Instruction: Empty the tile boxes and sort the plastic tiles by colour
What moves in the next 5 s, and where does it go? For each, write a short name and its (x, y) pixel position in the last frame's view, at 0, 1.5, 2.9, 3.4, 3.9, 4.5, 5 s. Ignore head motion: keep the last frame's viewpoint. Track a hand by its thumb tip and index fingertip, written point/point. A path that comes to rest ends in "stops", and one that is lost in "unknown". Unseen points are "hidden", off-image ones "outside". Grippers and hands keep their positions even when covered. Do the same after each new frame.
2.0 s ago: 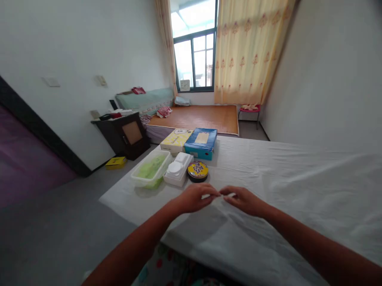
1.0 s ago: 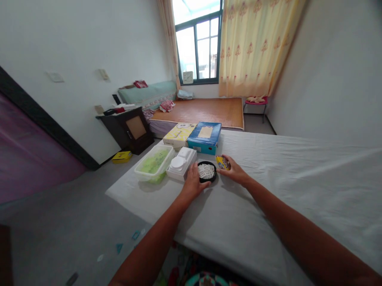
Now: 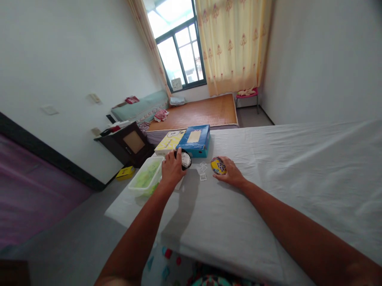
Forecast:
round yellow tin lid: (218, 166) (219, 166) (214, 166) (214, 170) (224, 133) stops
round black tin: (184, 160) (182, 155) (210, 171) (212, 173) (225, 138) stops
bunch of white tiles: (186, 160) (199, 173) stops
left hand: (185, 168)/(180, 149) (181, 162)/(178, 143) (214, 181)/(207, 156) (216, 182)/(209, 159) (214, 181)/(218, 168) (221, 185)/(225, 184) (164, 182)/(167, 176)
right hand: (214, 176)/(216, 158) (215, 175)/(217, 158) (210, 174)/(213, 158) (212, 181)/(213, 160) (222, 140)/(226, 130) (208, 166)/(206, 166) (171, 177)/(166, 166)

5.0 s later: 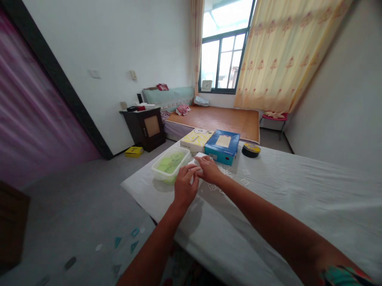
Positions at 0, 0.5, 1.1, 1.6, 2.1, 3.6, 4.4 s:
white moulded box lid: (197, 162) (225, 161) (258, 177) (257, 178) (258, 179) (277, 169) (249, 176)
small white box: (195, 174) (195, 174) (199, 169) (203, 163) (209, 153) (250, 184) (254, 181)
bunch of blue tiles: hidden (199, 166) (201, 165) (206, 160) (223, 176) (214, 172) (214, 172)
left hand: (195, 174)/(200, 169) (198, 183)/(188, 168) (204, 184)/(198, 176) (203, 176)/(203, 157) (203, 175)/(218, 164) (238, 200)/(230, 171) (244, 196)/(238, 169)
right hand: (196, 171)/(194, 159) (227, 163)/(232, 153) (264, 182)/(274, 169) (260, 185)/(269, 171) (259, 185)/(267, 172) (278, 177)/(288, 167) (247, 193)/(246, 186)

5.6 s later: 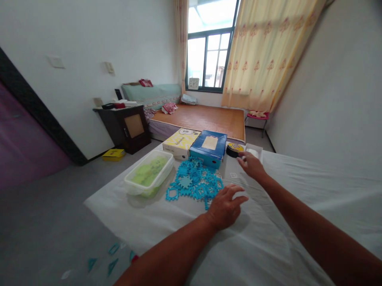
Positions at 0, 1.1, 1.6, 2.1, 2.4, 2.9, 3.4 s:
blue shoebox lid: (209, 143) (200, 128) (174, 143) (171, 146) stops
teal shoebox: (207, 157) (207, 157) (209, 149) (210, 141) (211, 137) (205, 132) (207, 130)
bunch of red tiles: hidden hidden (208, 147) (211, 145) (212, 143) (205, 164) (205, 172)
left hand: (237, 206)/(249, 200) (197, 150)/(195, 150) (176, 152)/(177, 156) (183, 155)/(184, 149) (184, 161)/(186, 155) (188, 167)/(193, 159) (189, 168)/(194, 160)
right hand: (238, 159)/(238, 154) (224, 144)/(221, 141) (216, 149)/(220, 155) unknown

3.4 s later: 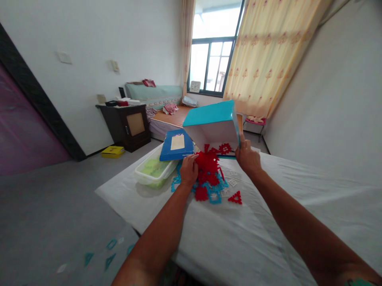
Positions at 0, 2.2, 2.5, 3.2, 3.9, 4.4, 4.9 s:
blue shoebox lid: (177, 143) (177, 143) (180, 143) (274, 150) (272, 154) stops
teal shoebox: (213, 130) (271, 168) stops
clear plastic container lid: (153, 166) (153, 166) (153, 166) (153, 166) (153, 166) (160, 162) (160, 155)
bunch of red tiles: (209, 168) (210, 177) stops
left hand: (194, 163)/(199, 156) (202, 168)/(207, 168) (202, 169)/(207, 169) (201, 166)/(205, 167) (200, 166)/(206, 165) (164, 180)/(167, 167) (156, 168)/(155, 158)
right hand: (238, 148)/(242, 132) (198, 144)/(202, 139) (188, 144)/(195, 137) (289, 155)/(289, 153) (275, 157)/(277, 150) (231, 187)/(223, 180) (234, 193)/(227, 188)

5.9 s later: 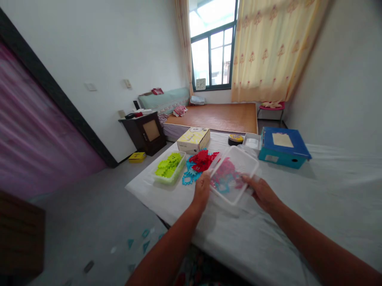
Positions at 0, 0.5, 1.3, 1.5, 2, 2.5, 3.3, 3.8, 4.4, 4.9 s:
clear plastic container lid: (232, 175) (264, 190) (277, 193) (277, 193) (277, 193) (277, 193) (277, 193) (315, 189) (286, 186) (283, 184)
clear plastic container: (169, 168) (170, 169) (170, 158) (181, 152) (205, 145) (218, 138) (226, 137) (264, 186) (268, 193) (270, 191)
bunch of lime green tiles: (169, 165) (169, 166) (170, 157) (180, 151) (204, 153) (213, 159) (210, 166) stops
left hand: (206, 170)/(212, 169) (159, 165)/(156, 167) (164, 155)/(162, 152) (172, 147)/(170, 144) (197, 144)/(200, 139) (211, 142)/(213, 142) (207, 143)/(205, 138) (246, 182)/(240, 178) (248, 175)/(247, 181) (252, 186)/(252, 180)
right hand: (243, 176)/(239, 176) (275, 182)/(275, 186) (307, 181)/(304, 175) (305, 182)/(301, 177) (300, 183)/(294, 180) (299, 184)/(292, 180) (290, 183)/(293, 181) (318, 175)/(315, 163) (252, 173)/(247, 163) (287, 180)/(283, 176)

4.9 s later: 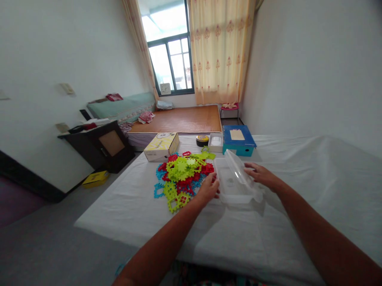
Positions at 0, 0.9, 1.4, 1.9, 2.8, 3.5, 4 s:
clear plastic container lid: (242, 173) (232, 174) (272, 142) (257, 138) (245, 141) stops
clear plastic container: (233, 183) (232, 183) (271, 150) (256, 144) (245, 147) stops
yellow shoebox lid: (162, 144) (162, 144) (162, 144) (162, 144) (162, 144) (153, 144) (166, 137)
left hand: (220, 181)/(219, 176) (220, 180)/(213, 171) (232, 184)/(232, 172) (190, 188)/(196, 188) (147, 158)/(145, 150) (151, 160)/(143, 147) (155, 158)/(149, 141)

